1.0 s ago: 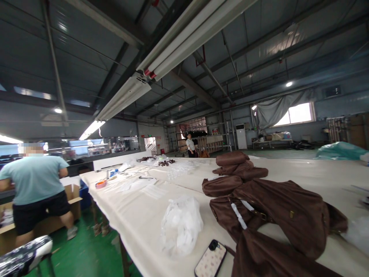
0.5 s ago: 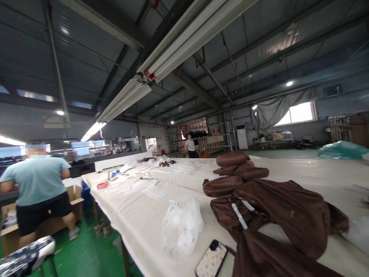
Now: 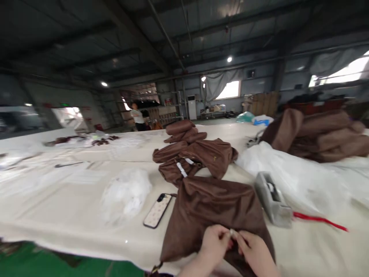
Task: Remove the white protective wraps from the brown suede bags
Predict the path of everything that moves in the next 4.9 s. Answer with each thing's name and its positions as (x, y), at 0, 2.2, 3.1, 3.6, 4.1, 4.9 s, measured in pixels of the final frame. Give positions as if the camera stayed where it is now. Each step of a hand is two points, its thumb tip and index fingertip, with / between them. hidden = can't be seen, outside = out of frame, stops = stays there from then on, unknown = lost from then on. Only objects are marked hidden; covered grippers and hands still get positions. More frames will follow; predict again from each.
left hand: (235, 235)/(237, 242) (228, 243)/(229, 232) unknown

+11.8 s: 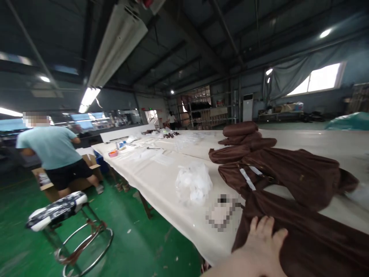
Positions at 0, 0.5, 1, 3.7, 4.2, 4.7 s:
brown suede bag: (303, 240) (305, 241) (306, 242) hidden outside outside

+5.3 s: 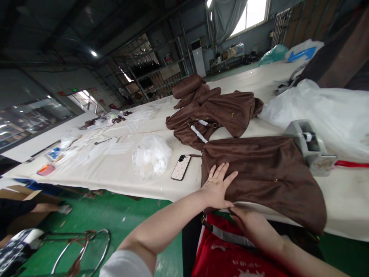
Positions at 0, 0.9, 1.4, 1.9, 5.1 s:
brown suede bag: (259, 175) (249, 164) (254, 169) (259, 174) (245, 162)
right hand: (235, 216)/(229, 211) (217, 208)/(209, 197) unknown

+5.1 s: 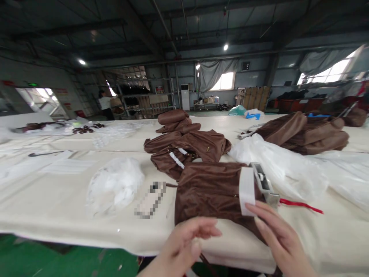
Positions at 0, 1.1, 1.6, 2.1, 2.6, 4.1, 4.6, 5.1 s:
brown suede bag: (218, 196) (214, 204) (214, 202) (216, 201) (217, 200) (222, 197) (224, 197) (225, 196)
white protective paper strip: (247, 191) outside outside outside outside outside (168, 262) (174, 260)
left hand: (196, 237)/(200, 215) (163, 265)/(161, 276) outside outside outside (161, 274)/outside (166, 257)/outside (173, 257)/outside
right hand: (256, 222)/(247, 207) (184, 265)/(187, 271) (188, 236)/(188, 234) (185, 245)/(184, 241) (176, 260)/(174, 260) (178, 247)/(180, 259) (183, 253)/(179, 239) (184, 257)/(172, 249)

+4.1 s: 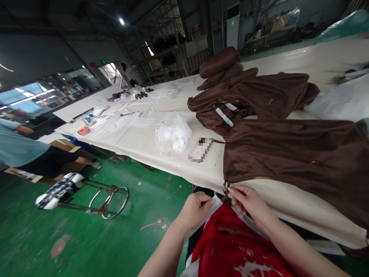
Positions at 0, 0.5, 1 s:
white protective paper strip: (214, 204) (219, 195) (224, 195)
left hand: (215, 200)/(207, 213) (218, 191)/(214, 204) (224, 194)/(221, 204)
right hand: (228, 188)/(229, 196) (232, 193)/(228, 183) (233, 196)/(222, 188)

